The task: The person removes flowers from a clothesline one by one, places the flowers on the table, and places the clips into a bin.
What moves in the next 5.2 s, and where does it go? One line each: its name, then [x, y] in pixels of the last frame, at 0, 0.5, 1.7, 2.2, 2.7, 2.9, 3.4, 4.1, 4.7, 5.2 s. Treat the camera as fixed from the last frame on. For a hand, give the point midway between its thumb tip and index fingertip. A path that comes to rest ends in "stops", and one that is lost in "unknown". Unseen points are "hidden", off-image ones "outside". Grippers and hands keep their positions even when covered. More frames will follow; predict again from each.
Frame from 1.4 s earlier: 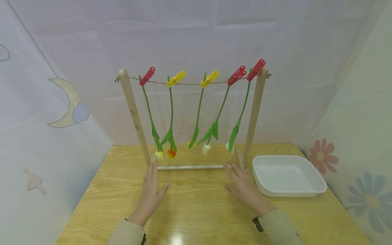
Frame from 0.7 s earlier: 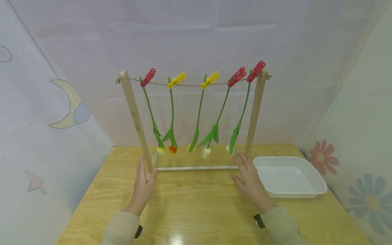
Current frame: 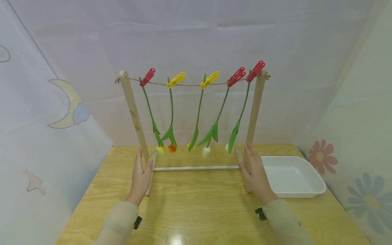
left hand: [148, 154] [144, 150] [137, 137] [135, 131] [143, 127] stops
right hand: [247, 155] [253, 150] [259, 136] [259, 130] [257, 129] stops

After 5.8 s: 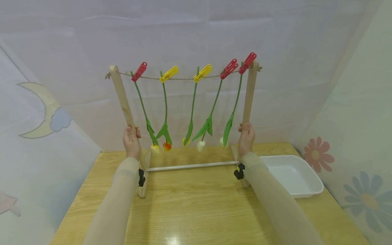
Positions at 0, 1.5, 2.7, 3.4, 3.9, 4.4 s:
left hand: [136, 128] [132, 134] [130, 143] [132, 142] [130, 131] [132, 124]
right hand: [248, 124] [248, 121] [260, 116] [257, 114] [249, 109] [239, 99]

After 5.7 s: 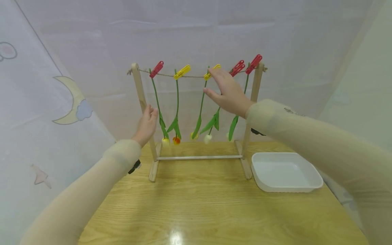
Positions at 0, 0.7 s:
left hand: [156, 105] [158, 96]
right hand: [209, 79] [191, 67]

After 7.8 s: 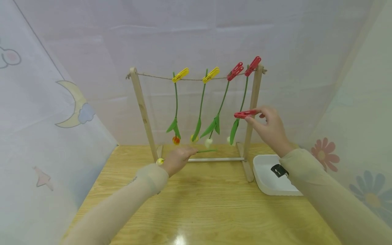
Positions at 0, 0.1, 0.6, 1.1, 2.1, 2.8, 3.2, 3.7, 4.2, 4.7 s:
yellow tulip: [185, 154] [185, 155] [187, 159] [189, 162] [192, 164] [192, 166] [192, 168] [191, 170] stops
red clothespin: [246, 114] [247, 115] [255, 119] [264, 125] [274, 136] [275, 143] [276, 149] [277, 155] [276, 161] [272, 166]
left hand: [199, 153] [199, 154] [204, 158] [207, 162] [211, 165] [212, 167] [212, 170] [211, 173] [210, 174] [210, 176]
right hand: [253, 116] [254, 117] [262, 121] [272, 127] [282, 137] [284, 143] [283, 150] [283, 157] [281, 163] [277, 168]

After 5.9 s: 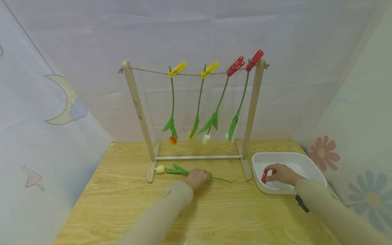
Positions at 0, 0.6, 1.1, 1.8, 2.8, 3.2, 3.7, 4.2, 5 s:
red clothespin: [265, 176] [265, 178] [268, 181] [269, 185] stops
left hand: [210, 179] [209, 180] [210, 182] [206, 176] [187, 161] [181, 153] [175, 139] [172, 127] [174, 110]
right hand: [270, 178] [269, 181] [274, 183] [275, 175] [273, 170] [271, 167] [263, 160] [251, 147] [232, 121]

